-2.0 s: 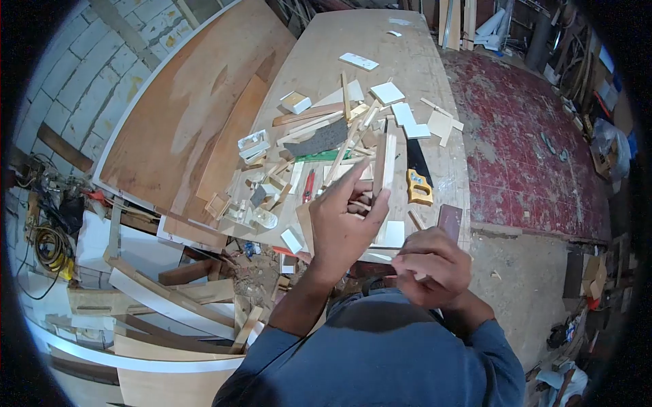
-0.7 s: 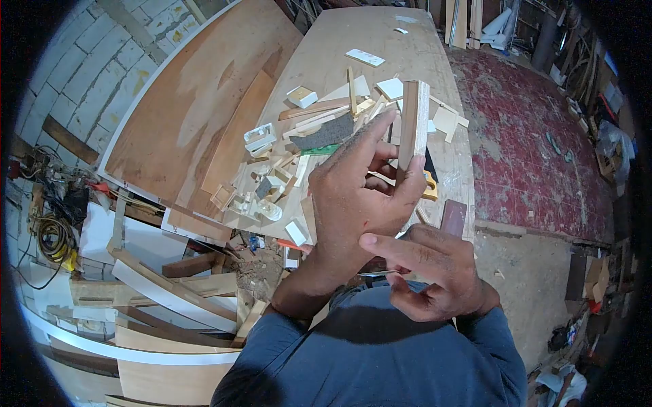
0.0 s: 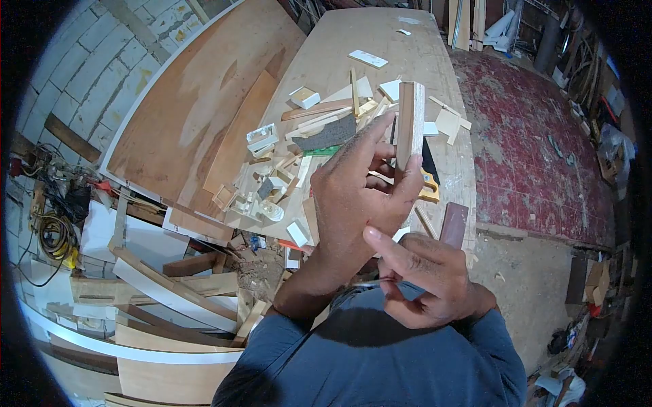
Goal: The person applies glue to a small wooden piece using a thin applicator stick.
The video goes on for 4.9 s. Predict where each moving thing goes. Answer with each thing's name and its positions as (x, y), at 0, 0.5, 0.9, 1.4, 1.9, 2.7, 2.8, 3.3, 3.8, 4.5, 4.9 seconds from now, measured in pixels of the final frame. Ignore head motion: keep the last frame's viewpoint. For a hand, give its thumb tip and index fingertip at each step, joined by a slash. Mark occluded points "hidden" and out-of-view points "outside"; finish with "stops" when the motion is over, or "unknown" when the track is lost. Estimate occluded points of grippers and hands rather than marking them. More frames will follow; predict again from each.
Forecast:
narrow plywood strip with a white face: (410, 139) (405, 137) (398, 138) (402, 150) (407, 163) (403, 163) (391, 163) (375, 190) (362, 195) (345, 192) (340, 187)
small thin metal applicator blade: (369, 283) (355, 297) (356, 292) (365, 303) (397, 277) (427, 253) (423, 231) (403, 159) (380, 157) (365, 162) (364, 155)
left hand: (414, 160)/(390, 117) (412, 157)/(386, 118) (406, 157)/(379, 118) (406, 160)/(381, 122) (405, 176)/(382, 128) (399, 169)/(381, 130) (388, 164)/(384, 136) (365, 186)/(375, 173) (352, 191)/(364, 179) (334, 186)/(346, 176) (329, 182)/(341, 172)
right hand: (396, 285)/(369, 226) (376, 298)/(353, 225) (375, 298)/(358, 221) (390, 305)/(358, 276) (423, 276)/(400, 248) (444, 253)/(437, 214) (460, 206)/(457, 185) (419, 160)/(417, 148) (396, 172)/(392, 158) (380, 172)/(373, 158) (385, 165)/(379, 153)

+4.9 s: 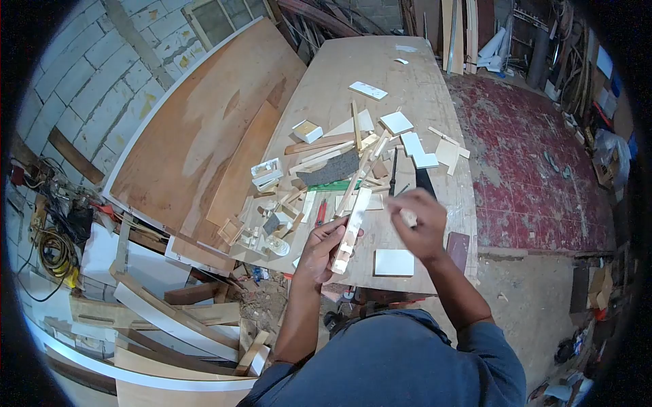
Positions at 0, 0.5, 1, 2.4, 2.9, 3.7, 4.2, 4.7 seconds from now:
small thin metal applicator blade: (377, 202) (381, 200) (382, 212) (363, 241) (363, 242) (364, 256) (356, 275) (358, 265)
left hand: (342, 227)/(353, 216) (342, 236)/(354, 223) (343, 240)/(354, 227) (347, 239)/(357, 227) (349, 237)/(357, 227) (349, 238)/(358, 227) (346, 231)/(355, 220) (343, 227)/(351, 218)
right hand: (396, 211)/(391, 201) (392, 203)/(388, 194) (398, 216)/(392, 207) (379, 250)/(374, 240) (382, 249)/(378, 243) (382, 265)/(374, 259) (376, 277)/(368, 273) (376, 272)/(366, 266)

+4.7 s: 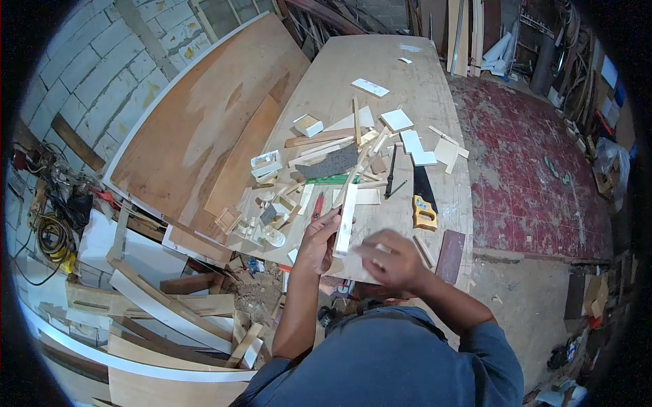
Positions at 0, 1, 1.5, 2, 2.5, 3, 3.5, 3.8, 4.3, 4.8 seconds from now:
narrow plywood strip with a white face: (346, 220) (351, 230) (348, 235) (339, 239) (346, 243) (348, 240) (345, 234) (343, 230) (338, 223) (353, 235)
small thin metal applicator blade: (349, 251) (357, 227) (355, 235) (362, 238) (366, 213) (359, 221) (356, 226) (354, 236) (348, 258) (378, 200)
left hand: (336, 215)/(345, 208) (343, 225)/(353, 219) (339, 230)/(350, 223) (332, 238)/(343, 229) (338, 244)/(350, 231) (340, 239)/(350, 226) (336, 230)/(347, 225) (332, 225)/(344, 220) (329, 220)/(339, 214) (346, 230)/(355, 223)
right hand: (367, 259)/(357, 252) (373, 233)/(370, 224) (374, 242)/(369, 232) (368, 246)/(367, 236) (373, 219)/(372, 212) (365, 225)/(364, 219) (362, 232)/(360, 225) (360, 240)/(358, 233) (356, 262)/(353, 256) (384, 209)/(383, 201)

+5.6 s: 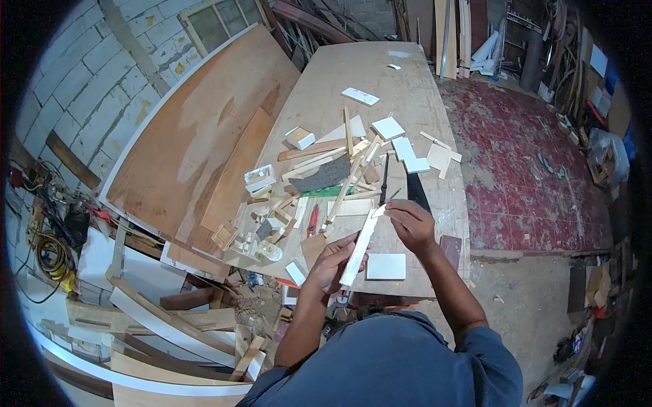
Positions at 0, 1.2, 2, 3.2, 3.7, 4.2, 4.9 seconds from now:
narrow plywood strip with a white face: (360, 247) (386, 252) (383, 261) (372, 261) stops
small thin metal applicator blade: (379, 212) (411, 217) (405, 225) (401, 217) (397, 225) (382, 247) (390, 229)
left hand: (352, 243)/(364, 233) (377, 248)/(386, 234) (378, 258)/(388, 243) (365, 258)/(374, 244) (366, 256)/(375, 244) (363, 254)/(372, 242) (360, 260)/(369, 246)
right hand: (393, 215)/(389, 211) (422, 228)/(422, 220) (411, 228)/(411, 223) (410, 223)/(410, 218) (409, 229)/(411, 223) (400, 250)/(399, 244) (400, 230)/(399, 225)

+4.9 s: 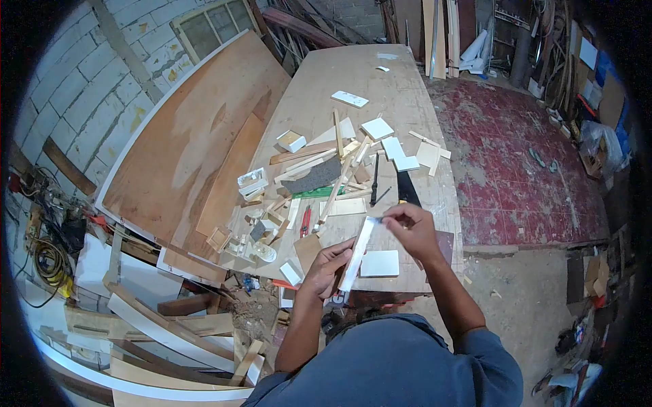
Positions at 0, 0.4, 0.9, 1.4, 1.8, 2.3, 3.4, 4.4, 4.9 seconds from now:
narrow plywood strip with a white face: (358, 253) (358, 255) (359, 256) (359, 260) (355, 261) (352, 262) (340, 258) (327, 261) (323, 256)
small thin metal applicator blade: (377, 220) (381, 211) (374, 231) (385, 213) (376, 227) (379, 214) (348, 258) (345, 239) (329, 252)
left hand: (349, 251)/(358, 238) (351, 251)/(359, 238) (351, 253)/(358, 240) (353, 259)/(360, 246) (349, 259)/(357, 247) (346, 260)/(353, 247) (335, 256)/(341, 244) (317, 260)/(329, 248) (314, 256)/(323, 242)
right hand: (387, 221)/(386, 216) (390, 216)/(390, 212) (388, 224)/(386, 220) (394, 216)/(393, 211) (387, 226)/(387, 221) (388, 217)/(388, 211) (368, 259)/(365, 255) (350, 246)/(350, 238) (340, 255)/(339, 248)

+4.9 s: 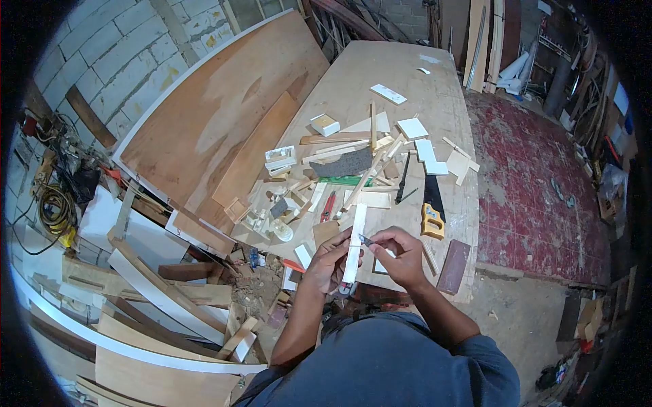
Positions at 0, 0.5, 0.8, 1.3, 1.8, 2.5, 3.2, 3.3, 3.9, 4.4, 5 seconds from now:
narrow plywood strip with a white face: (354, 243) (350, 242) (348, 242) (342, 243) (345, 249) (342, 243) (343, 248) (341, 246) (343, 246) (341, 246) (337, 254)
small thin metal applicator blade: (365, 240) (354, 247) (353, 266) (351, 266) (354, 253) (351, 272) (356, 238) (356, 241) (357, 261) (358, 260) (358, 247)
left hand: (346, 242)/(357, 230) (342, 239)/(352, 228) (341, 240)/(348, 228) (338, 241)/(342, 228) (337, 248)/(345, 237) (336, 243)/(344, 232) (336, 247)/(348, 238) (333, 246)/(343, 236) (336, 246)/(344, 233) (332, 245)/(341, 235) (328, 253)/(335, 243)
right hand: (375, 245)/(375, 238) (372, 255)/(365, 248) (368, 269)/(362, 260) (364, 268)/(360, 262) (365, 253)/(362, 247) (364, 270)/(360, 266) (366, 242)/(365, 237) (368, 244)/(366, 237) (365, 267)/(363, 259) (369, 264)/(369, 257) (371, 250)/(369, 246)

